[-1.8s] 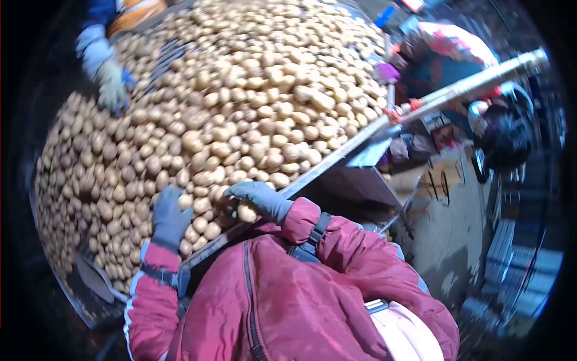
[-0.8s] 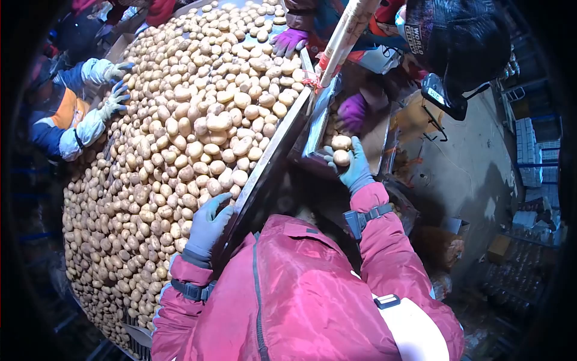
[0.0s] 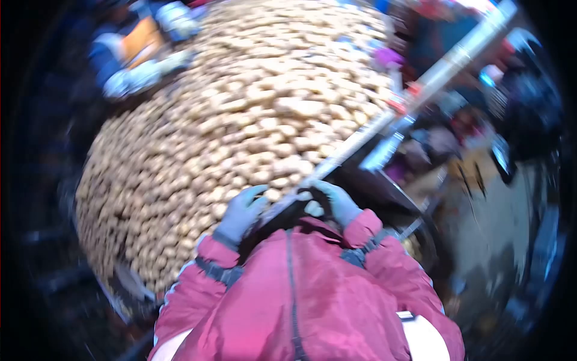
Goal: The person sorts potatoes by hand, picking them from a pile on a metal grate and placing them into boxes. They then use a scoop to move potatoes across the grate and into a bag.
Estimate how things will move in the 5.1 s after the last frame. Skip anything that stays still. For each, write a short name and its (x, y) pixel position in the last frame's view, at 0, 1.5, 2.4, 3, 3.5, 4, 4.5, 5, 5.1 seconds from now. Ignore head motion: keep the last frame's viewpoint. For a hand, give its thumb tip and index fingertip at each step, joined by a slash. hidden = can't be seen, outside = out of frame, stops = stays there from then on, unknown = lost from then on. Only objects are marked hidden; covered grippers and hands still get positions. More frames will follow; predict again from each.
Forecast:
long tan potato: hidden (135, 192) (214, 177) (355, 174) hidden hidden hidden hidden hidden
round pale potato: hidden hidden (169, 170) (334, 167) hidden hidden hidden hidden hidden
left hand: (268, 203)/(268, 192) (140, 193)/(132, 187) (164, 175)/(166, 160) (274, 184)/(280, 161) (296, 167)/(298, 158) (196, 209)/(194, 200) (174, 198)/(167, 188) (144, 187)/(139, 179) (136, 193)/(135, 183)
right hand: (314, 183)/(304, 188) (172, 212)/(175, 206) (206, 168)/(205, 166) (362, 165)/(343, 153) (465, 194)/(468, 193) (244, 184)/(240, 185) (181, 201)/(183, 198) (184, 216)/(181, 210) (184, 210)/(183, 204)

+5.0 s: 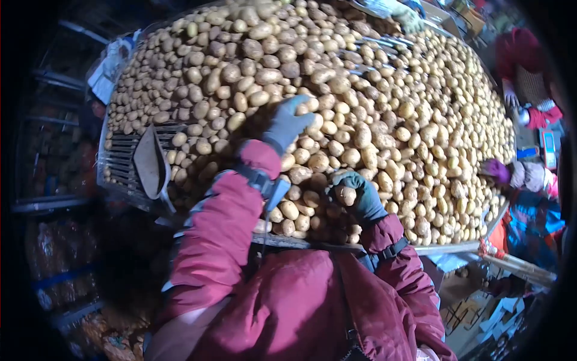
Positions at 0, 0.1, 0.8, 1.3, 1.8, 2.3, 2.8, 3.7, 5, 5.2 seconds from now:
tan potato: (345, 194) (352, 195) (420, 254) (440, 290) hidden hidden hidden hidden hidden hidden
pale oval potato: (304, 107) (308, 112) (424, 233) (459, 277) hidden hidden hidden hidden hidden hidden
left hand: (316, 121)/(309, 103) (321, 128)/(318, 109) (368, 182)/(372, 168) (431, 239)/(433, 228) (430, 240)/(433, 232) (372, 208)/(373, 196) (319, 167)/(304, 145) (338, 132)/(332, 118) (316, 151)/(313, 136) (318, 171)/(313, 144)
right hand: (334, 197)/(336, 187) (342, 193)/(343, 185) (429, 240)/(417, 221) (458, 288)/(450, 275) (450, 329)/(447, 325) (416, 240)/(405, 234) (329, 237)/(318, 220) (386, 185)/(387, 165) (391, 209)/(378, 201) (391, 220)/(380, 208)

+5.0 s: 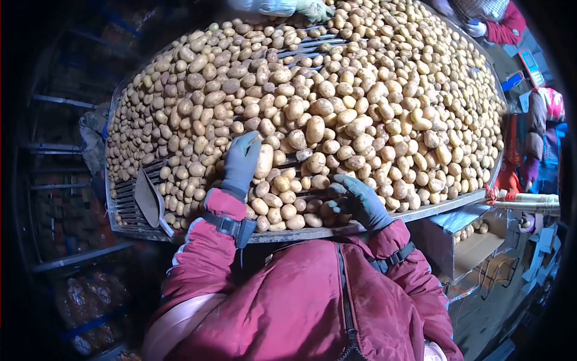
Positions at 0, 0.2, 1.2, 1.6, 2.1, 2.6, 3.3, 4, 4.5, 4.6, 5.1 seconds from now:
large long potato: (263, 161) (268, 157) (428, 218) (474, 276) hidden hidden hidden hidden hidden hidden hidden
yellowish potato: hidden hidden (419, 203) (471, 266) hidden hidden hidden hidden hidden hidden hidden
tan oval potato: hidden hidden hidden hidden hidden hidden hidden (238, 180) (249, 182) (246, 182) (258, 192)
long pale potato: hidden hidden hidden hidden hidden hidden hidden hidden (178, 140) (180, 138) (233, 162)
left hand: (262, 147)/(257, 136) (276, 165)/(264, 143) (418, 205)/(416, 185) (438, 220)/(438, 209) (421, 217)/(421, 207) (279, 189)/(274, 178) (219, 163)/(209, 151) (207, 145)/(199, 136) (183, 144)/(172, 137) (184, 146)/(175, 137) (220, 149)/(237, 145)
right hand: (346, 179)/(336, 175) (346, 190)/(336, 181) (439, 211)/(423, 189) (480, 278)/(474, 251) (483, 272)/(480, 264) (385, 198)/(374, 194) (290, 185)/(285, 185) (246, 179)/(245, 182) (245, 186)/(247, 178) (243, 183)/(243, 177) (254, 170)/(250, 169)

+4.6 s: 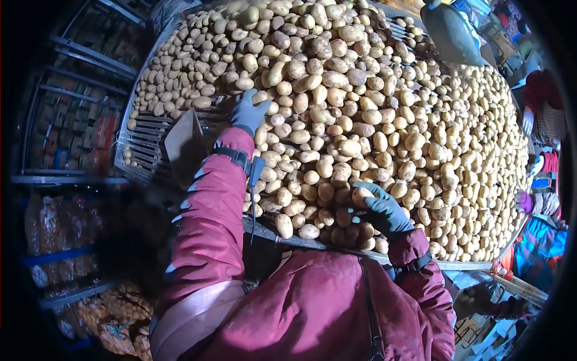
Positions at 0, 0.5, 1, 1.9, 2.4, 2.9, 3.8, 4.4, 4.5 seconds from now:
tan oval potato: (362, 197) (375, 213) (441, 271) hidden hidden hidden hidden hidden hidden
long pale potato: (260, 97) (354, 168) (450, 256) hidden hidden hidden hidden hidden hidden
tan oval potato: hidden hidden hidden hidden (426, 236) (429, 210) (423, 219) (455, 280) (462, 295)
pale oval potato: hidden hidden hidden hidden hidden hidden (419, 112) (463, 261) (471, 281)
left hand: (260, 109)/(253, 93) (352, 149)/(362, 151) (431, 245)/(437, 230) (437, 206)/(443, 196) (409, 167)/(407, 153) (426, 175)/(423, 157) (423, 123)/(421, 108) (438, 238)/(441, 226) (429, 244)/(432, 234)
right hand: (365, 199)/(355, 188) (385, 191)/(371, 184) (457, 253)/(450, 250) (474, 266)/(473, 260) (441, 235)/(433, 229) (434, 200)/(423, 199) (425, 205)/(418, 201) (470, 265)/(462, 258) (477, 285)/(473, 278)

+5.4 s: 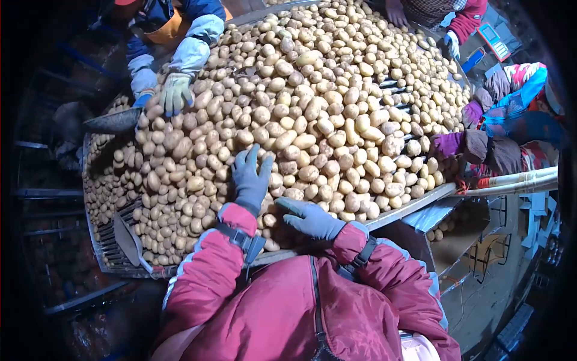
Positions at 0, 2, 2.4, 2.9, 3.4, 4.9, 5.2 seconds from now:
left hand: (271, 163)/(257, 149) (215, 145)/(194, 137) (268, 133)/(252, 122) (198, 170)/(186, 163) (224, 152)/(211, 144) (231, 142)/(222, 132) (259, 140)/(249, 125)
right hand: (283, 224)/(274, 203) (324, 182)/(316, 181) (309, 191)/(303, 188) (267, 207)/(264, 206) (256, 229)/(251, 215) (274, 199)/(265, 199) (282, 198)/(274, 196)

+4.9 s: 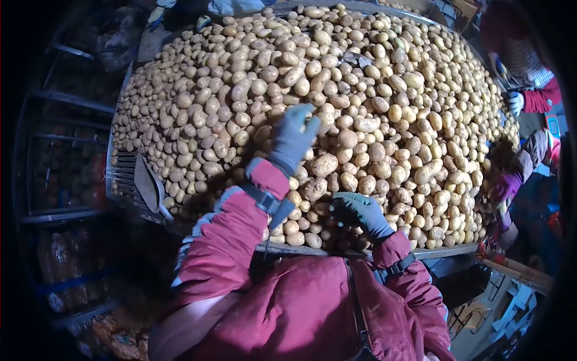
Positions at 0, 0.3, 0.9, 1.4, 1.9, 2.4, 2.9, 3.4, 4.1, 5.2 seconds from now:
large oval potato: hidden hidden hidden (362, 180) (322, 164) (338, 187) (418, 262) (435, 332) hidden hidden
large tapered potato: hidden hidden hidden hidden (361, 171) (371, 209) (425, 287) (429, 341) hidden hidden
left hand: (319, 127)/(312, 112) (342, 135)/(338, 116) (342, 155)/(341, 130) (346, 167)/(346, 153) (325, 158)/(332, 148) (340, 181)/(349, 169) (418, 262)/(428, 246) (412, 251)/(414, 246) (288, 176)/(290, 166) (303, 201)/(303, 186)
right hand: (344, 204)/(334, 199) (351, 205)/(342, 199) (345, 193)/(338, 185) (367, 185)/(350, 191) (373, 175)/(386, 159) (375, 201)/(368, 198) (442, 282)/(433, 263) (435, 346)/(436, 339) (378, 240)/(368, 232) (327, 211)/(313, 206)

